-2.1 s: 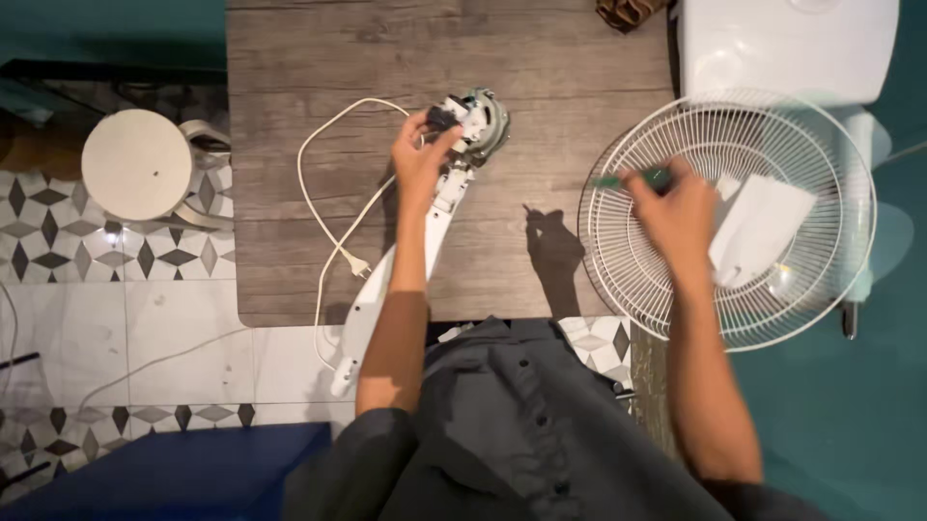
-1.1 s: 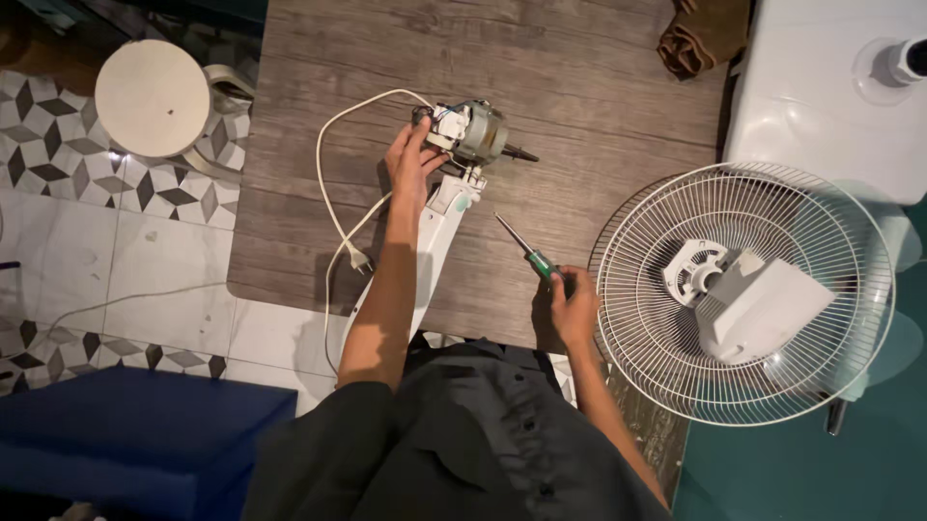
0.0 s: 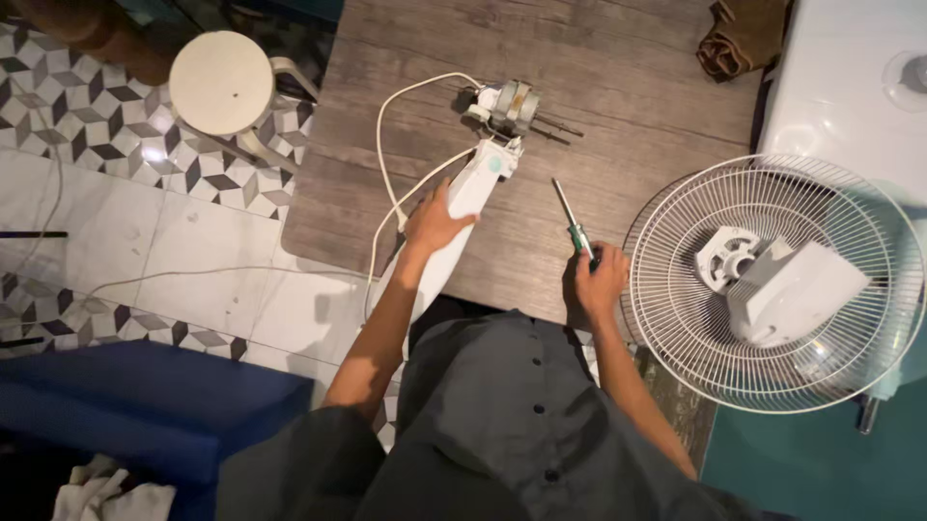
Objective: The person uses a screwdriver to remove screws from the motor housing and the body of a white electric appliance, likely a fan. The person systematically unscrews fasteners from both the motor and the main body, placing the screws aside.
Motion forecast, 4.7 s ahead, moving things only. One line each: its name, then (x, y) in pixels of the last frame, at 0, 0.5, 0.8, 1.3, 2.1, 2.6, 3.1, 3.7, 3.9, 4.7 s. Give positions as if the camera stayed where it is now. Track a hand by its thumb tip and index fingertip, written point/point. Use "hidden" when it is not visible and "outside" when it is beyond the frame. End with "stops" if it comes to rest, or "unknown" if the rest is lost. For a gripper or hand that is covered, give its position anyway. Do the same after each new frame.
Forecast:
green-handled screwdriver: (575, 229) (575, 222) (574, 215) (573, 214) (582, 210) (581, 227) (613, 234) (635, 193) (599, 188) (623, 188)
white fan body with attached motor and cord: (461, 214) (443, 223) (446, 202) (480, 167) (480, 168) (524, 138) (544, 146) (550, 153) (552, 152) (510, 163)
left hand: (474, 221)/(442, 179) (445, 272)/(411, 224) (448, 248)/(417, 200) (488, 219)/(461, 168) (469, 249)/(422, 199) (514, 213)/(470, 167) (523, 222)/(487, 175) (525, 228)/(495, 181) (526, 223)/(497, 180) (477, 234)/(449, 176)
right hand: (584, 252)/(592, 246) (584, 246)/(594, 240) (579, 247)/(594, 234) (580, 246)/(595, 234) (588, 244)/(602, 232) (592, 260)/(604, 250) (623, 260)/(631, 254) (622, 187)/(621, 189) (584, 184)/(590, 192) (620, 168)/(616, 167)

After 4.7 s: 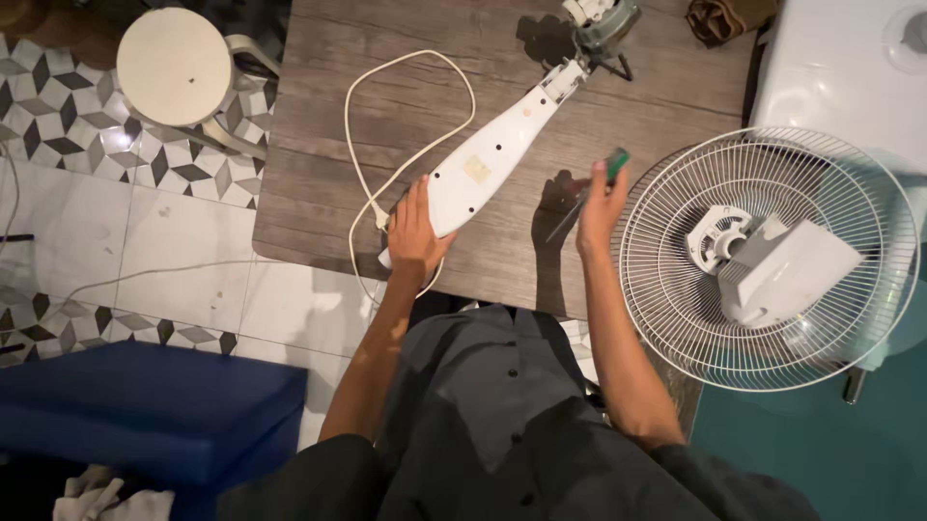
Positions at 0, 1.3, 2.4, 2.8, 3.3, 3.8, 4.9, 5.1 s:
green-handled screwdriver: (601, 185) (493, 117) (441, 66) (435, 76) (428, 72) (496, 85) (514, 160) (513, 161)
left hand: (454, 234)/(422, 176) (453, 229)/(416, 171) (485, 167)/(458, 134) (474, 134)/(474, 126) (511, 191)/(462, 148) (495, 187)/(453, 123) (469, 175)/(457, 128) (478, 180)/(455, 128)
right hand: (598, 165)/(595, 163) (484, 125)/(494, 98) (438, 79)/(449, 51) (430, 84)/(431, 49) (420, 72)/(426, 59) (483, 76)/(489, 61) (513, 171)/(526, 160) (517, 175)/(521, 159)

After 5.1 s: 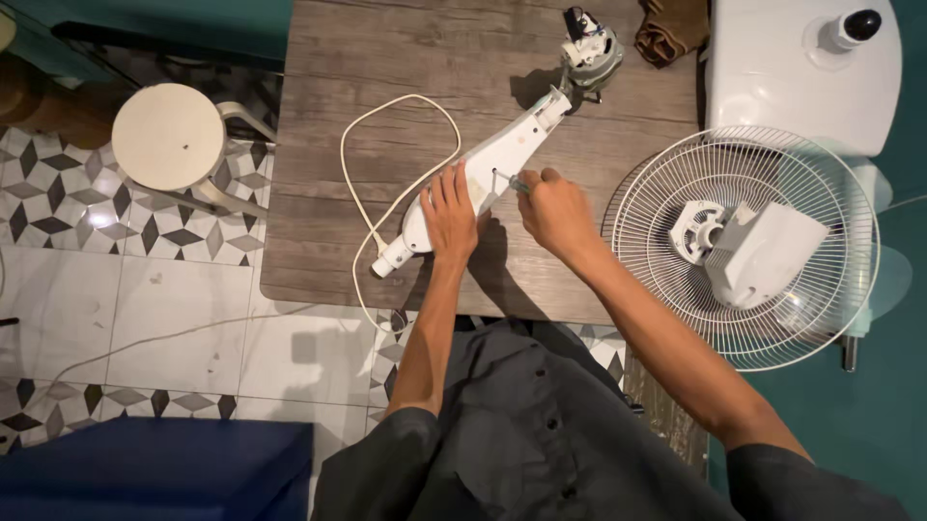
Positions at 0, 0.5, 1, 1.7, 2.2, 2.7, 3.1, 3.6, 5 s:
green-handled screwdriver: (519, 184) (530, 180) (585, 179) (608, 159) (618, 166) (613, 168) (577, 180) (532, 186) (500, 177)
right hand: (524, 196)/(525, 181) (546, 196)/(531, 177) (589, 194)/(591, 170) (619, 174)/(626, 156) (624, 179)/(631, 158) (619, 183)/(628, 161) (578, 189)/(591, 168) (531, 198)/(543, 177) (516, 191)/(494, 177)

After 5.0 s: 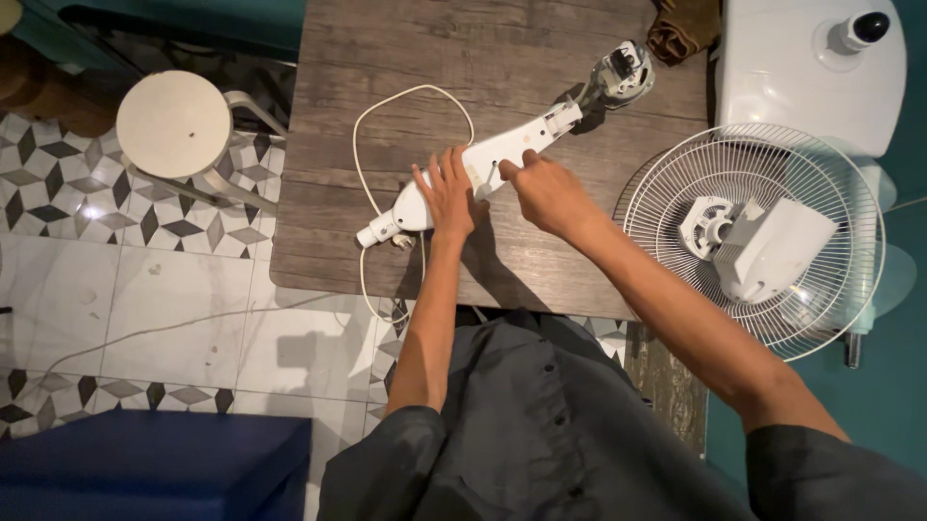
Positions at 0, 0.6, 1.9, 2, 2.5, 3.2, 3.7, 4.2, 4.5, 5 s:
right hand: (527, 185)/(505, 171) (520, 185)/(527, 179) (518, 179)/(523, 158) (517, 178)/(527, 173) (518, 180)/(514, 160) (520, 184)/(524, 180) (514, 184)/(517, 175) (521, 175)/(519, 159) (524, 176)/(516, 165) (526, 175)/(522, 168)

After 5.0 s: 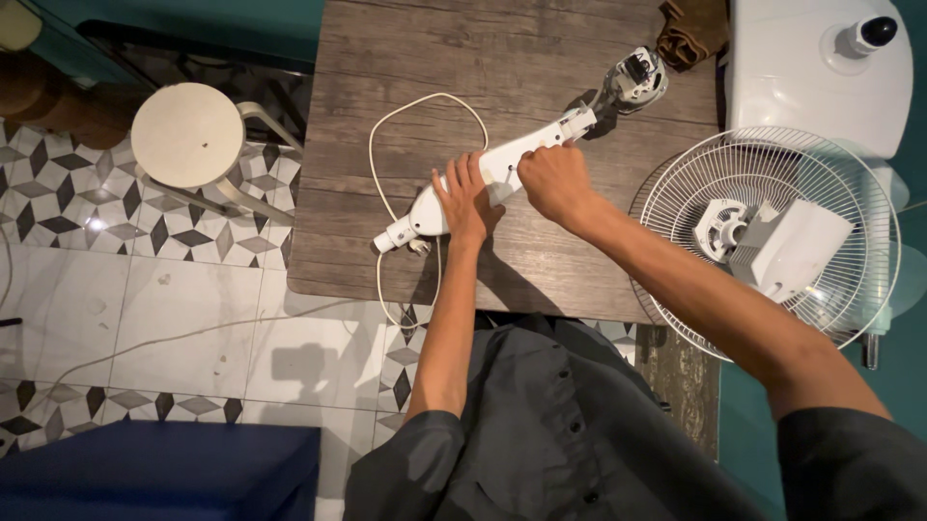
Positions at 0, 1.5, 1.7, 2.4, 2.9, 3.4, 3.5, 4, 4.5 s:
right hand: (539, 175)/(534, 168) (534, 170)/(521, 156) (531, 169)/(528, 161) (541, 171)/(526, 152) (533, 168)/(520, 147) (539, 176)/(539, 171) stops

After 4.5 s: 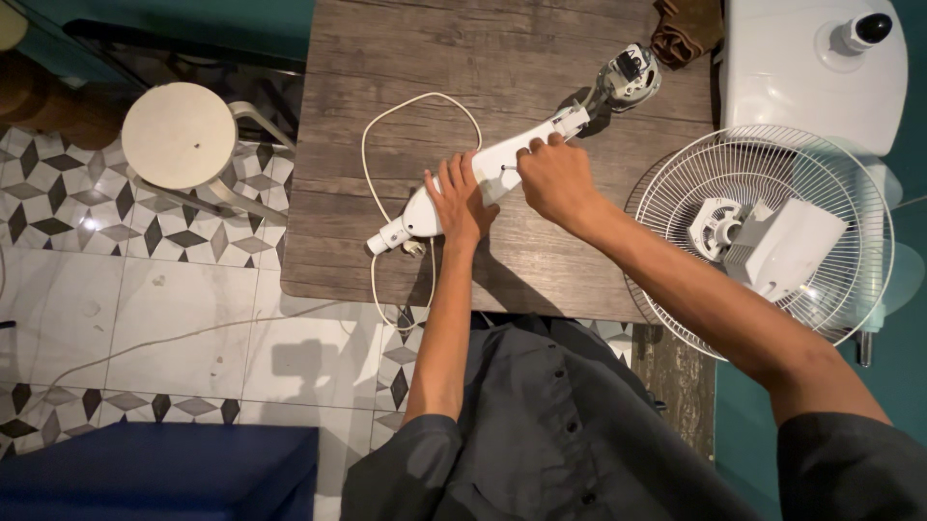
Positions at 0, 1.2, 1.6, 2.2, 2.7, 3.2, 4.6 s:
green-handled screwdriver: (519, 169) (559, 168) (582, 167) (583, 161) (606, 168) (617, 179) (606, 187)
white fan body with attached motor and cord: (490, 171) (527, 172) (542, 171) (541, 174) (554, 181) stops
left hand: (498, 211)/(469, 150) (530, 208)/(509, 156) (541, 199)/(523, 148) (563, 197)/(522, 158) (571, 208)/(535, 171) stops
right hand: (536, 176)/(532, 166) (579, 173)/(577, 162) (592, 170)/(603, 160) (579, 168)/(579, 150) (601, 179)/(608, 154) (619, 193)/(621, 168) (609, 209)/(611, 181)

